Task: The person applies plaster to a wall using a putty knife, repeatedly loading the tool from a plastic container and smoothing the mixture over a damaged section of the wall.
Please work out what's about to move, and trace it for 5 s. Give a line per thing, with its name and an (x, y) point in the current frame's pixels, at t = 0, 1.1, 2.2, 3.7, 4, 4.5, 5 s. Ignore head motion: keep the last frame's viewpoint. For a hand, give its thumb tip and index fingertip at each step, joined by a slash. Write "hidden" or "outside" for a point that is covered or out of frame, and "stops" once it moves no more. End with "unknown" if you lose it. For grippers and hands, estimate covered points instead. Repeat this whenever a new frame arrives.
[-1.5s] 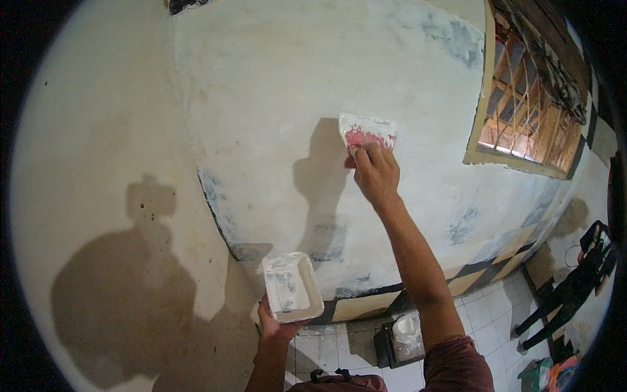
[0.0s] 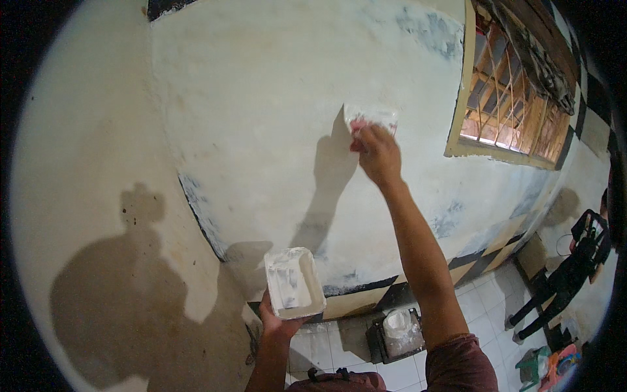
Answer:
white rectangular plastic plaster container: (295, 283) (303, 285) (255, 297) (262, 292) (274, 291) (287, 288) (308, 282)
red plastic putty knife: (368, 126) (364, 187) (295, 180) (304, 175) (324, 201) (379, 177) (383, 182)
left hand: (268, 286)/(289, 275) (278, 289)/(298, 278) (230, 301)/(248, 287) (237, 298)/(256, 285) (250, 293)/(270, 282) (262, 292)/(280, 279) (284, 287)/(304, 275)
right hand: (359, 144)/(359, 137) (355, 208)/(353, 194) (283, 201)/(287, 193) (289, 188)/(291, 180) (320, 218)/(318, 205) (369, 197)/(371, 191) (372, 200)/(370, 186)

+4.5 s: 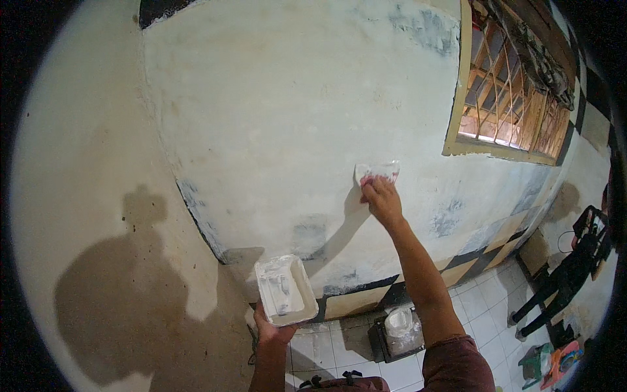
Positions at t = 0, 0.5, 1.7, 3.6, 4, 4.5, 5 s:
white rectangular plastic plaster container: (286, 290) (307, 283) (306, 282) (296, 288) (327, 281) (348, 277) (365, 274)
red plastic putty knife: (376, 177) (380, 182) (359, 146) (264, 200) (370, 233) (380, 276) (383, 274)
left hand: (262, 294)/(279, 280) (284, 289)/(303, 277) (281, 288)/(299, 276) (274, 293)/(292, 282) (305, 282)/(323, 272) (326, 275)/(344, 265) (341, 274)/(357, 265)
right hand: (366, 197)/(369, 191) (369, 200)/(367, 187) (347, 171)/(348, 154) (279, 211)/(275, 200) (384, 233)/(382, 227) (391, 268)/(391, 269) (393, 269)/(395, 268)

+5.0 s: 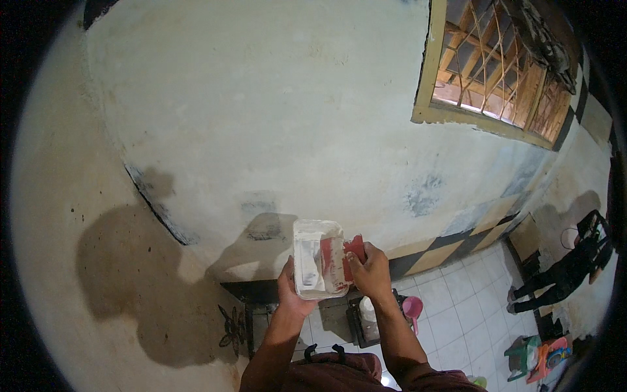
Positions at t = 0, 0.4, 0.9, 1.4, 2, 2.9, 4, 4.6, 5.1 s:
white rectangular plastic plaster container: (319, 259) (327, 261) (329, 263) (335, 265) (334, 264) (307, 268) stops
red plastic putty knife: (340, 261) (342, 249) (356, 251) (342, 265) (354, 251) (388, 153) (362, 182) (374, 147) (368, 153)
left hand: (292, 258)/(312, 249) (296, 258)/(321, 248) (299, 264)/(322, 256) (307, 263)/(330, 256) (305, 265)/(328, 257) (279, 274)/(302, 260) (282, 278)/(300, 264) stops
right hand: (352, 255)/(356, 253) (353, 247)/(357, 248) (369, 249)/(370, 245) (353, 261)/(354, 255) (366, 254)/(370, 245) (391, 162)/(392, 159) (371, 198)/(361, 183) (381, 161)/(374, 142) (370, 168)/(363, 151)

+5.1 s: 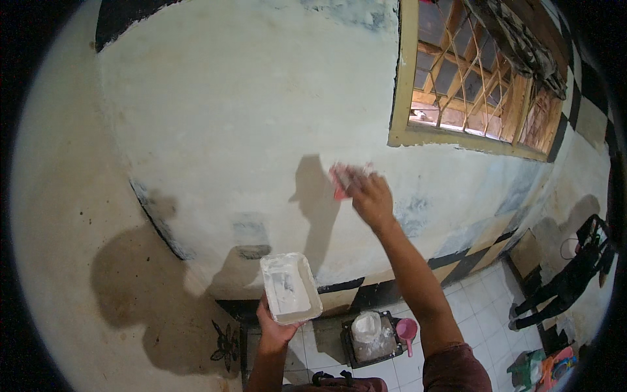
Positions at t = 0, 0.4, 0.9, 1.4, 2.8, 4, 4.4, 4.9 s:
white rectangular plastic plaster container: (291, 288) (292, 290) (285, 295) (282, 295) (301, 292) (295, 296) (291, 298) (313, 291)
red plastic putty knife: (350, 177) (350, 209) (367, 145) (364, 138) (361, 191) (379, 171) (281, 218) (340, 286)
left hand: (268, 291)/(286, 282) (268, 293)/(286, 284) (261, 298)/(280, 286) (259, 300)/(277, 289) (278, 297)/(295, 285) (269, 298)/(287, 287) (266, 301)/(286, 291) (288, 292)/(311, 282)
right hand: (352, 191)/(344, 176) (357, 224)/(348, 210) (368, 165)/(370, 151) (371, 158)/(364, 140) (359, 207)/(354, 192) (373, 177)/(378, 175) (295, 234)/(290, 218) (354, 280)/(353, 274)

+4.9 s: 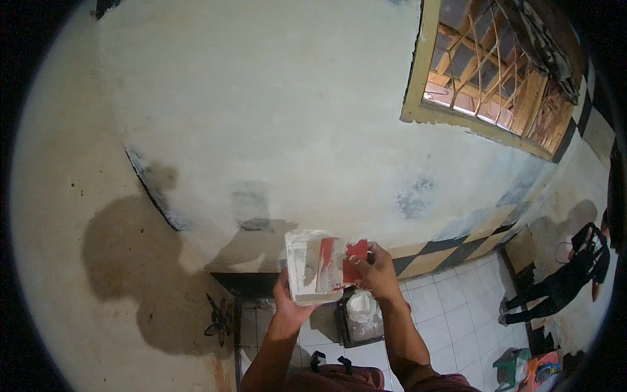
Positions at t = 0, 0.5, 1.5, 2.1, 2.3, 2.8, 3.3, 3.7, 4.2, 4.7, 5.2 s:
white rectangular plastic plaster container: (312, 267) (322, 266) (328, 268) (313, 260) (308, 262) (284, 265) (266, 258) (252, 258) (235, 257) (237, 259) (233, 262)
red plastic putty knife: (341, 263) (334, 269) (338, 260) (350, 235) (346, 206) (349, 148) (350, 170) (328, 194) (347, 173) (328, 188) (308, 173)
left hand: (286, 266)/(310, 257) (294, 264)/(314, 256) (301, 265)/(324, 257) (285, 262)/(309, 251) (282, 261)/(303, 250) (260, 270)/(277, 257) (239, 259)/(262, 250) (228, 256)/(251, 248) (209, 253)/(233, 247) (213, 252)/(236, 247) (209, 256)/(233, 253)
right hand: (355, 257)/(354, 251) (345, 265)/(347, 257) (349, 258)/(352, 250) (361, 240)/(358, 236) (354, 215)/(351, 210) (347, 139)/(348, 141) (355, 161)/(352, 164) (339, 185)/(338, 187) (345, 178)/(347, 179) (326, 204)/(322, 188) (302, 189)/(303, 173)

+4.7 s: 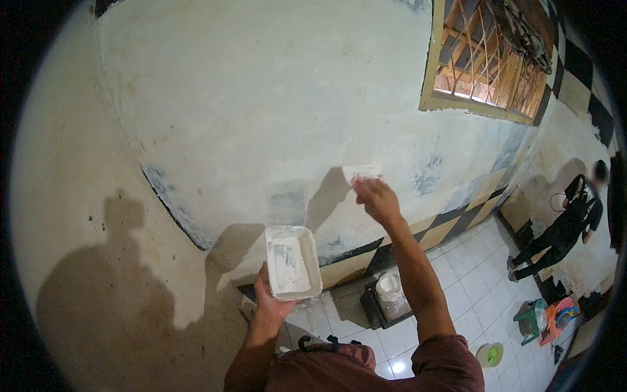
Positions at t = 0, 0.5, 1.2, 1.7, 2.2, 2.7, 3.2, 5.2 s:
white rectangular plastic plaster container: (293, 263) (289, 267) (281, 267) (277, 274) (285, 277) (277, 279) (286, 274) (281, 273)
red plastic putty knife: (362, 177) (342, 167) (329, 176) (415, 124) (337, 181) (295, 184) (338, 167) (317, 206)
left hand: (266, 262)/(288, 251) (262, 267)/(285, 258) (253, 268)/(275, 258) (252, 276)/(271, 266) (260, 281)/(280, 270) (252, 282)/(271, 271) (260, 285)/(279, 267) (255, 275)/(276, 262)
right hand: (361, 193)/(357, 178) (338, 183)/(337, 167) (329, 190)/(324, 179) (408, 127)/(410, 133) (334, 198)/(333, 183) (292, 203)/(293, 197) (328, 179)/(329, 175) (325, 207)/(327, 204)

